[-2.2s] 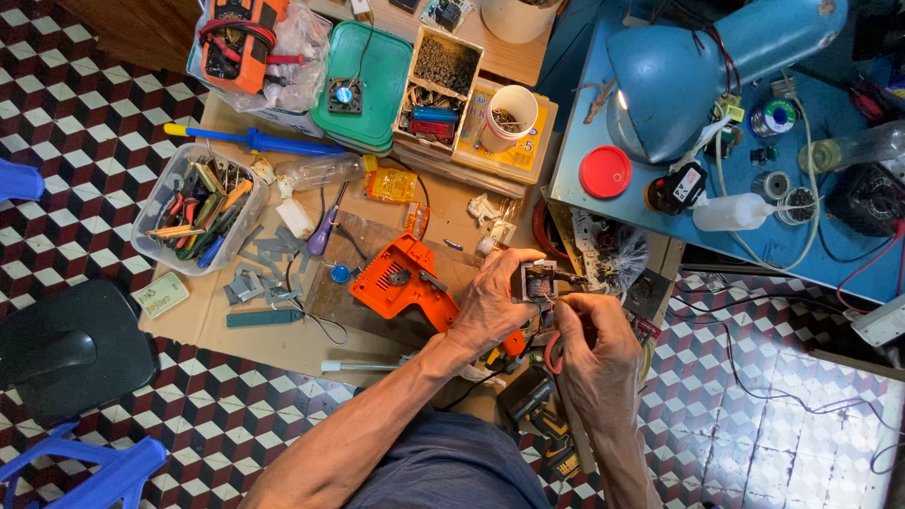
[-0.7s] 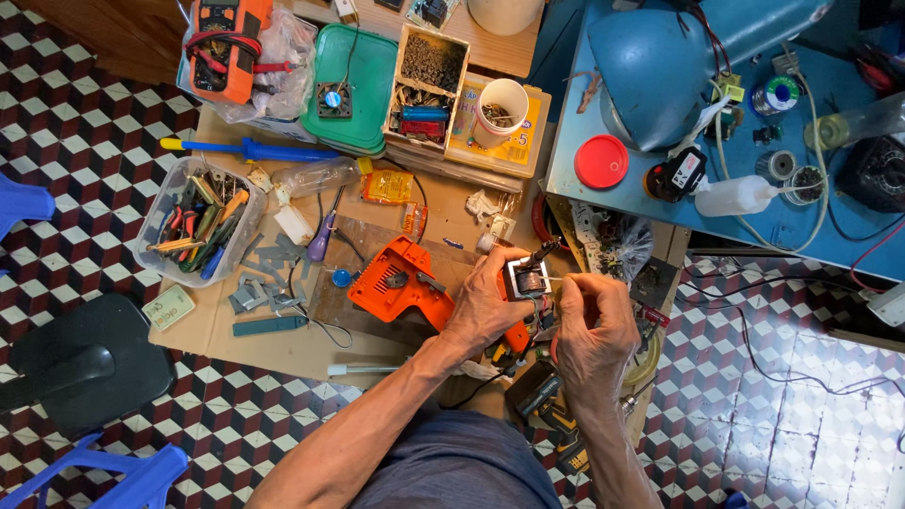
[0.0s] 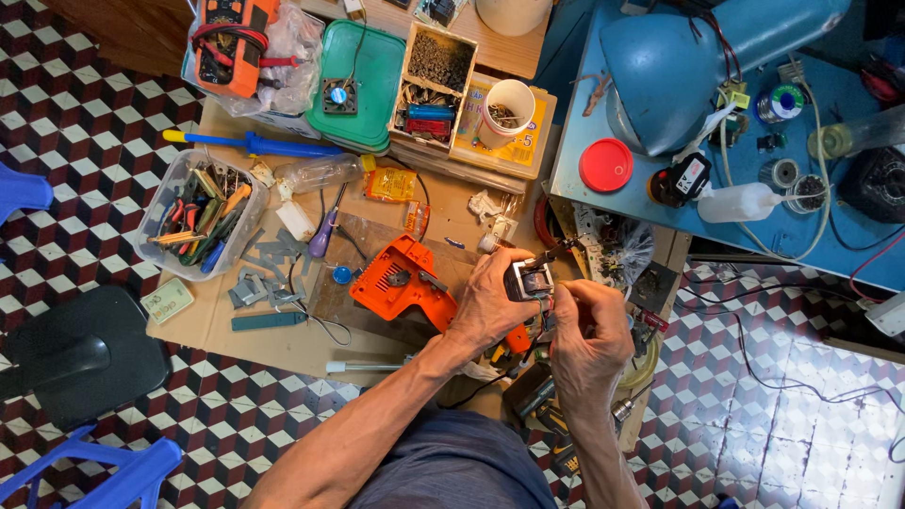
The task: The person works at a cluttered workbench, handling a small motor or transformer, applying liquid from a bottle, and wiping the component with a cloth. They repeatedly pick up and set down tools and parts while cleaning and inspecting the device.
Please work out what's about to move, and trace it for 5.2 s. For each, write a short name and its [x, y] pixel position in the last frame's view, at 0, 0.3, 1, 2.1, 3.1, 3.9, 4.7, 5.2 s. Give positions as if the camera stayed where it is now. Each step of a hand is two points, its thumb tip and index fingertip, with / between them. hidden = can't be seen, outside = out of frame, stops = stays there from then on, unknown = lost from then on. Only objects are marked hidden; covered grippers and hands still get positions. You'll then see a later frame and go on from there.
thin cotton swab: [552, 278] [547, 277] hidden [576, 278] hidden [682, 359] [613, 369] hidden
left hand: [548, 306]/[529, 260] [547, 299]/[528, 259] [548, 304]/[529, 262] [552, 304]/[536, 255] [547, 301]/[536, 255] [522, 300]/[524, 249] [548, 305]/[545, 257] [543, 300]/[537, 252]
right hand: [560, 293]/[565, 293] [541, 295]/[548, 290] [556, 284]/[561, 285] [595, 285]/[596, 289] [565, 297]/[570, 298] [702, 367]/[698, 366] [628, 382]/[628, 381] [635, 378]/[665, 382]

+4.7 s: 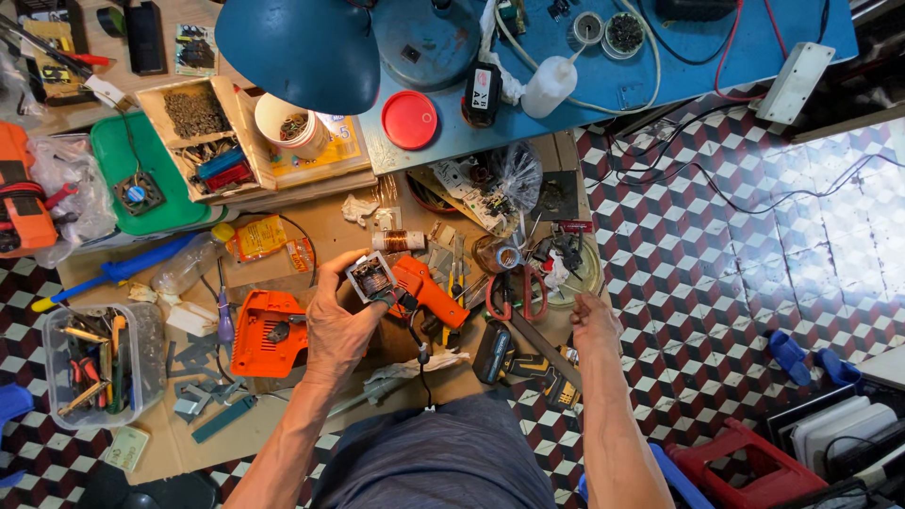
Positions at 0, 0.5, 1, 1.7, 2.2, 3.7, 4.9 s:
soldering gun transformer assembly with cord: [372, 279] [364, 276] [340, 278] [324, 257] [329, 253] [332, 255] [348, 254]
open plastic bottle of amber liquid: [495, 254] [495, 254] [497, 251] [450, 255] [434, 258] [459, 257] [468, 257]
left hand: [395, 295]/[361, 253] [387, 293]/[352, 252] [368, 298]/[332, 257] [341, 272]/[306, 230] [354, 262]/[309, 227] [349, 262]/[306, 229] [361, 259]/[325, 225]
right hand: [587, 293]/[587, 292] [566, 297]/[602, 282] [463, 261]/[498, 239] [406, 290]/[415, 233] [394, 300]/[399, 246] [415, 300]/[424, 248] [429, 302]/[435, 249]

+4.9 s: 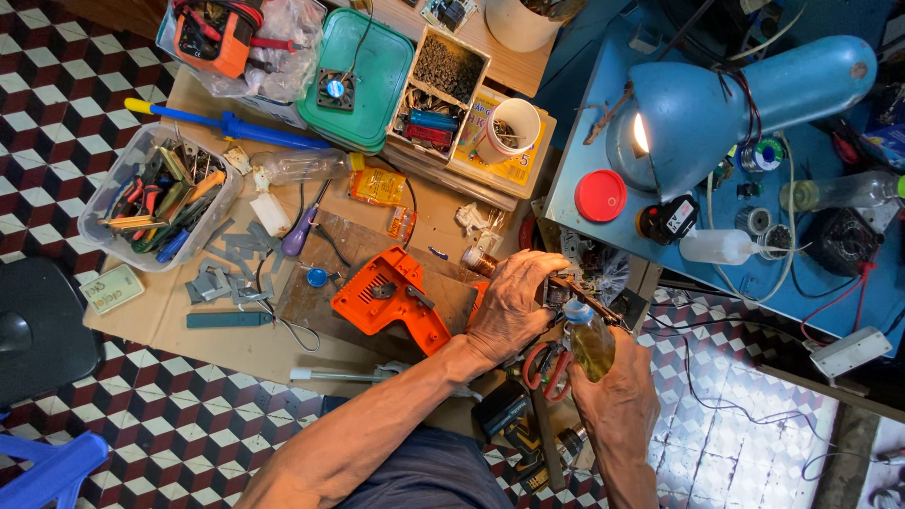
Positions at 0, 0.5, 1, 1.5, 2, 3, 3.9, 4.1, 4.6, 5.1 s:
soldering gun transformer assembly with cord: [557, 291] [557, 292] [558, 293] [559, 292] [560, 293] [565, 294] [571, 296] stops
open plastic bottle of amber liquid: [588, 339] [591, 340] [592, 340] [594, 340] [596, 340] [600, 342] [607, 347] [608, 349] stops
left hand: [559, 301]/[562, 260] [560, 302]/[564, 262] [564, 302]/[565, 264] [562, 303]/[565, 263] [561, 304]/[567, 264] [566, 303]/[573, 264] [565, 309]/[576, 266] [571, 311]/[578, 268] [574, 310]/[580, 268] [580, 311]/[583, 266]
right hand: [570, 363]/[608, 330] [569, 364]/[608, 333] [571, 363]/[612, 329] [572, 364]/[613, 331] [575, 363]/[618, 331] [581, 364]/[624, 330] [586, 367]/[629, 334] [586, 370]/[632, 336] [586, 373]/[638, 337] [586, 377]/[638, 338]

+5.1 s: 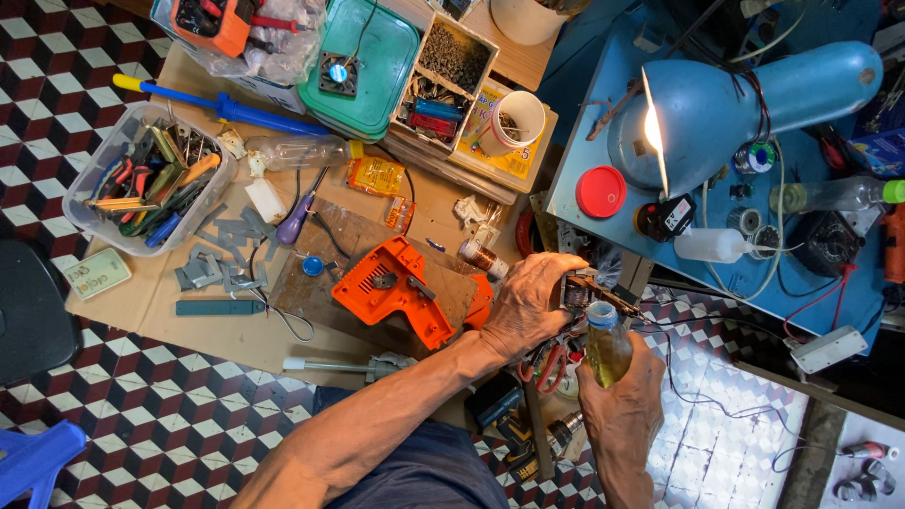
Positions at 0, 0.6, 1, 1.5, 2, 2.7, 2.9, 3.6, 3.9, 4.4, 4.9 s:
soldering gun transformer assembly with cord: [574, 290] [574, 291] [573, 289] [572, 291] [569, 287] [556, 290] [541, 276] [513, 264] [517, 278] [510, 287] [510, 290]
open plastic bottle of amber liquid: [607, 344] [599, 343] [598, 343] [593, 344] [597, 344] [631, 369] [636, 349] [584, 334] stops
left hand: [577, 305]/[582, 260] [572, 302]/[584, 263] [563, 302]/[582, 261] [564, 301]/[582, 261] [564, 302]/[573, 259] [565, 312]/[564, 264] [552, 300]/[543, 249] [530, 292]/[516, 240] [535, 310]/[522, 255] [540, 325]/[527, 270] [542, 328]/[532, 272]
right hand: [579, 369]/[630, 332] [577, 370]/[626, 331] [574, 369]/[624, 333] [567, 363]/[610, 335] [571, 366]/[618, 333] [591, 360]/[640, 348] [588, 339]/[605, 333] [540, 346]/[574, 334] [538, 367]/[572, 355] [490, 378]/[484, 350] [513, 382]/[500, 366]

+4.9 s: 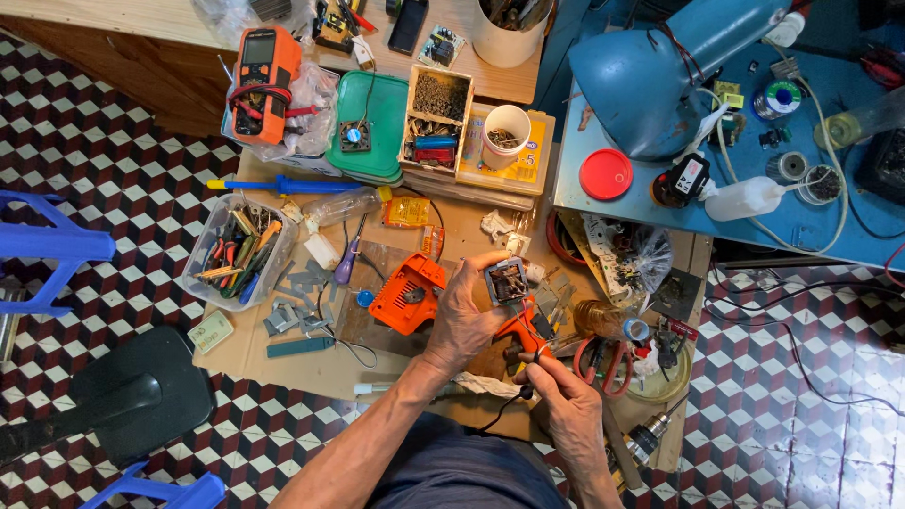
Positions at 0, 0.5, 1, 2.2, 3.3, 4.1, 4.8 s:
soldering gun transformer assembly with cord: [506, 281] [508, 282] [509, 282] [538, 267] [483, 272] [407, 297] [386, 295]
left hand: [528, 305]/[505, 257] [529, 304]/[505, 259] [530, 302]/[504, 258] [565, 293]/[540, 240] [496, 290]/[479, 253] [432, 316]/[395, 278] [405, 309]/[375, 276]
right hand: [538, 371]/[528, 360] [538, 372]/[529, 357] [540, 370]/[531, 356] [549, 364]/[540, 354] [544, 358]/[536, 340] [466, 373]/[460, 351] [448, 363]/[442, 343]

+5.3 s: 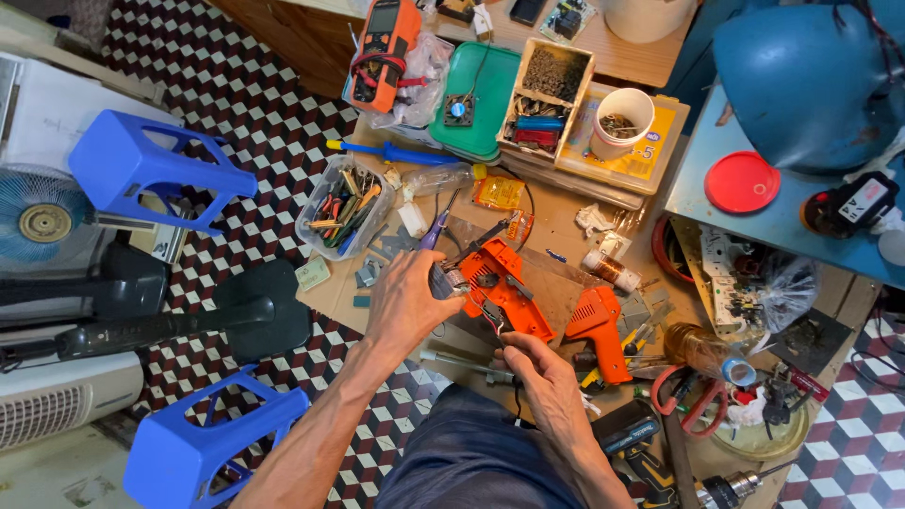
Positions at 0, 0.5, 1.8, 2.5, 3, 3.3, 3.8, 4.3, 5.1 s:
soldering gun transformer assembly with cord: [447, 280] [393, 314] [453, 282] [476, 265] [475, 260] [468, 260] [463, 258] [489, 268] [601, 249]
left hand: [458, 301]/[435, 259] [402, 330]/[380, 293] [468, 303]/[447, 258] [489, 286]/[467, 246] [488, 283]/[462, 249] [485, 280]/[457, 239] [483, 280]/[455, 230] [495, 275]/[495, 252] [565, 223]/[592, 232]
right hand: [511, 351]/[500, 339] [476, 286]/[483, 282] [523, 323]/[526, 314] [542, 339]/[550, 327] [540, 326]/[544, 318] [538, 330]/[542, 320] [525, 342]/[533, 335] [512, 346]/[521, 331] [518, 293]/[536, 296]

